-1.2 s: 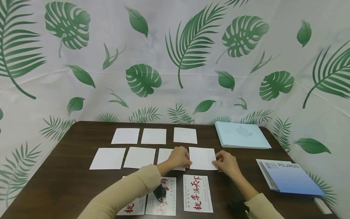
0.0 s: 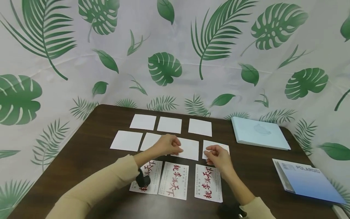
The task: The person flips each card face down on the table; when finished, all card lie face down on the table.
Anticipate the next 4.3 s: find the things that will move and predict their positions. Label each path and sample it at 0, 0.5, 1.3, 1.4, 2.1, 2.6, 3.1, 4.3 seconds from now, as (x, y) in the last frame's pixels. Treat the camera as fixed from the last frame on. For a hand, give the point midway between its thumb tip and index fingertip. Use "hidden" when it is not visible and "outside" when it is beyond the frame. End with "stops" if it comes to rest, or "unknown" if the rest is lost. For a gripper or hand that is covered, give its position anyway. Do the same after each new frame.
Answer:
white card with red calligraphy on one side: (147, 176) (147, 176) (145, 177) (145, 177) (145, 172) (149, 171) (143, 170) (139, 177)
left hand: (183, 148) (143, 161) (140, 162) (140, 161) (143, 157) (149, 158) (138, 163) (134, 169)
right hand: (207, 150) (168, 161) (161, 164) (161, 163) (142, 171) (154, 166) (157, 172) (185, 164)

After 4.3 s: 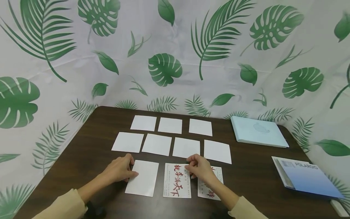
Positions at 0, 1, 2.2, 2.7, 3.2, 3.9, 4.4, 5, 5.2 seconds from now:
white card with red calligraphy on one side: (177, 180) (176, 178) (179, 175) (181, 164) (179, 167) (176, 177) stops
left hand: (136, 170) (169, 160) (175, 159) (176, 161) (170, 164) (168, 173) (169, 172) (169, 172) (173, 170)
right hand: (187, 164) (189, 167) (175, 175) (194, 166) (193, 168) (189, 178) (199, 170) (220, 171) (221, 171)

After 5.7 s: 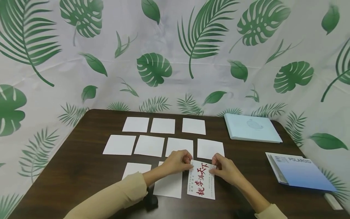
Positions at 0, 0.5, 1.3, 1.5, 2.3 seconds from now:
white card with red calligraphy on one side: (201, 179) (201, 177) (204, 178) (206, 177) (206, 167)
left hand: (193, 163) (193, 162) (200, 160) (201, 162) (194, 166)
right hand: (213, 168) (214, 164) (199, 172) (203, 170) (218, 165)

